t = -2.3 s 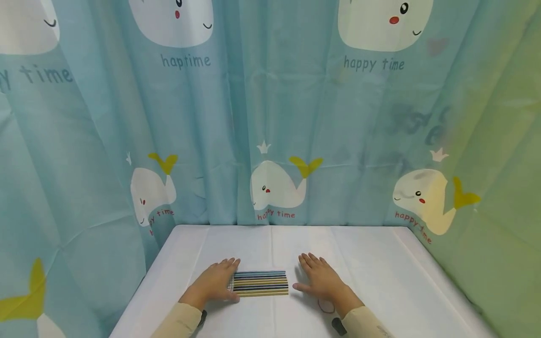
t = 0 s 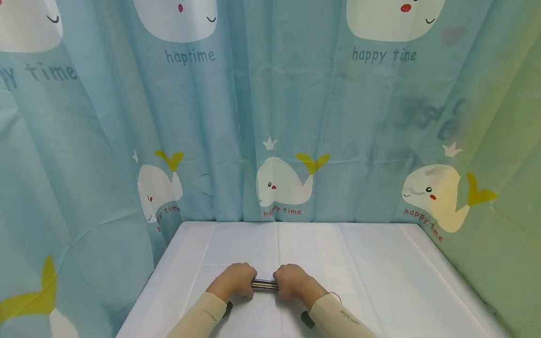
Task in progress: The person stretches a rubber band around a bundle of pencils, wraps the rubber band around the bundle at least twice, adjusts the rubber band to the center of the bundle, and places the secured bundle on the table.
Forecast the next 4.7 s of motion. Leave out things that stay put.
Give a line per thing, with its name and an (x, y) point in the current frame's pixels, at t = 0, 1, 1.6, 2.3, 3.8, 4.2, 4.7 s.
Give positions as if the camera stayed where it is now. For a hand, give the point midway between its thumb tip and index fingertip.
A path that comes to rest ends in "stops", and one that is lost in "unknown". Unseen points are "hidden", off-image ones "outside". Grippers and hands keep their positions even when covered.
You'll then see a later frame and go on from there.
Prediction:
bundle of colored pencils: (265, 285) (275, 259) (279, 252) (283, 251) (267, 242) (262, 240) (256, 239)
left hand: (249, 290) (260, 257) (263, 248) (267, 245) (253, 237) (247, 234) (243, 234)
right hand: (283, 292) (288, 261) (316, 224) (312, 226) (315, 268) (326, 313) (335, 307)

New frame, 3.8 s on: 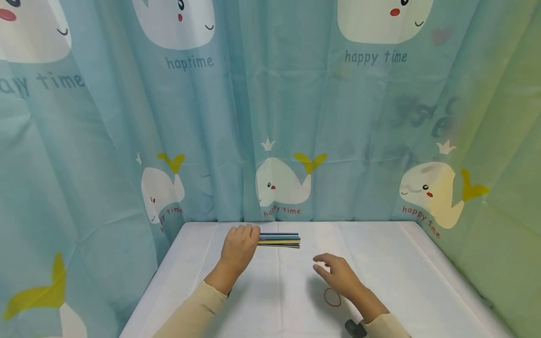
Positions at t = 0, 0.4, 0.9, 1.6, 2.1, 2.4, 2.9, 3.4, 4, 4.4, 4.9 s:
bundle of colored pencils: (265, 239) (260, 237) (255, 236) (261, 239) (262, 239) (261, 239) (260, 240) (270, 250) (277, 250) (281, 242) (282, 243)
red rubber band: (332, 297) hidden hidden hidden (329, 284) (324, 279) (324, 270) (316, 259) (305, 255) (277, 268) (283, 260)
left hand: (252, 234) (246, 232) (242, 231) (247, 233) (249, 234) (249, 234) (248, 236) (260, 244) (264, 244) (268, 239) (269, 244)
right hand: (313, 265) (324, 309) (332, 302) (336, 294) (326, 284) (327, 273) (328, 268) (310, 256) (299, 242) (272, 269) (276, 283)

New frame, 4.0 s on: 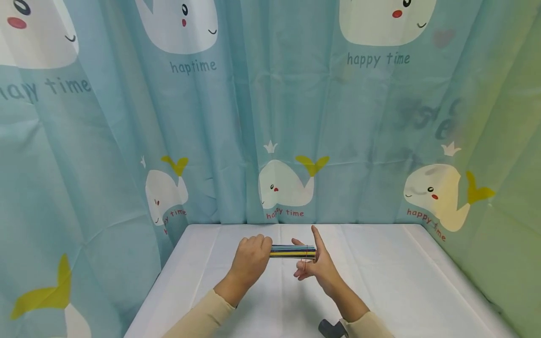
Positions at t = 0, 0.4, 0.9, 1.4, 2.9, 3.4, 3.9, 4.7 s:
bundle of colored pencils: (280, 252) (283, 244) (284, 245) (280, 234) (287, 278) (282, 246) stops
red rubber band: (307, 257) (279, 270) (284, 263) (291, 260) (303, 273) (298, 253) (305, 249) (302, 242)
left hand: (267, 246) (270, 241) (271, 246) (267, 236) (279, 265) (271, 246) (275, 248) (269, 241)
right hand: (302, 245) (274, 271) (278, 285) (287, 269) (296, 259) (290, 275) (313, 255) (318, 233)

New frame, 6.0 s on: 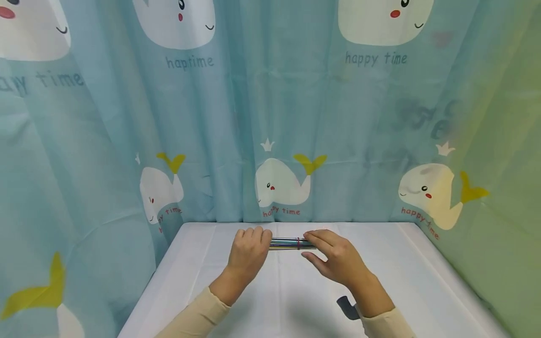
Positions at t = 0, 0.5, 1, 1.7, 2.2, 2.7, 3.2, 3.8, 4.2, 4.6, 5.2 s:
bundle of colored pencils: (282, 244) (286, 241) (286, 238) (289, 241) (292, 248) (292, 248) (288, 245) (287, 245) (291, 252) (290, 246) (289, 247)
left hand: (264, 238) (264, 236) (264, 233) (268, 237) (276, 243) (275, 242) (267, 240) (267, 241) (280, 247) (274, 242) (273, 243)
right hand: (303, 247) (302, 238) (305, 236) (306, 245) (300, 249) (304, 249) (306, 246) (304, 247) (293, 253) (301, 246) (302, 240)

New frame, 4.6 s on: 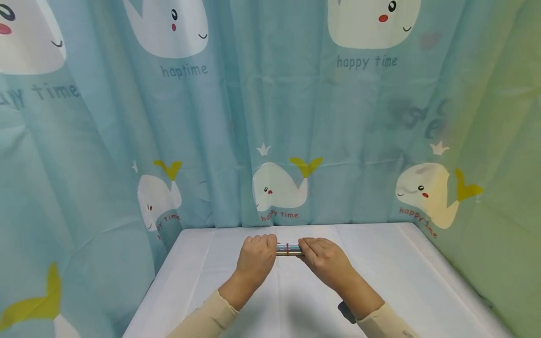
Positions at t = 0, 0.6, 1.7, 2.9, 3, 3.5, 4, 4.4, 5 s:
bundle of colored pencils: (287, 249) (286, 249) (287, 257) (284, 279) stops
red rubber band: (287, 249) (287, 249) (289, 257) (287, 279) stops
left hand: (270, 245) (270, 246) (277, 261) (272, 283) (271, 284) (271, 289) (272, 289) (272, 288) (257, 252)
right hand: (297, 249) (298, 243) (300, 258) (298, 282) (298, 283) (299, 286) (299, 287) (299, 281) (321, 252)

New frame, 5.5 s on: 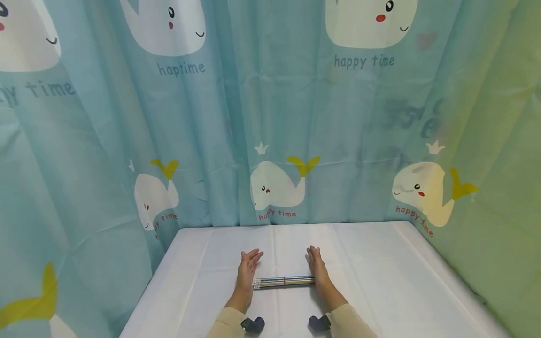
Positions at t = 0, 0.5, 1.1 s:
right hand: (314, 248) (302, 253) (316, 249)

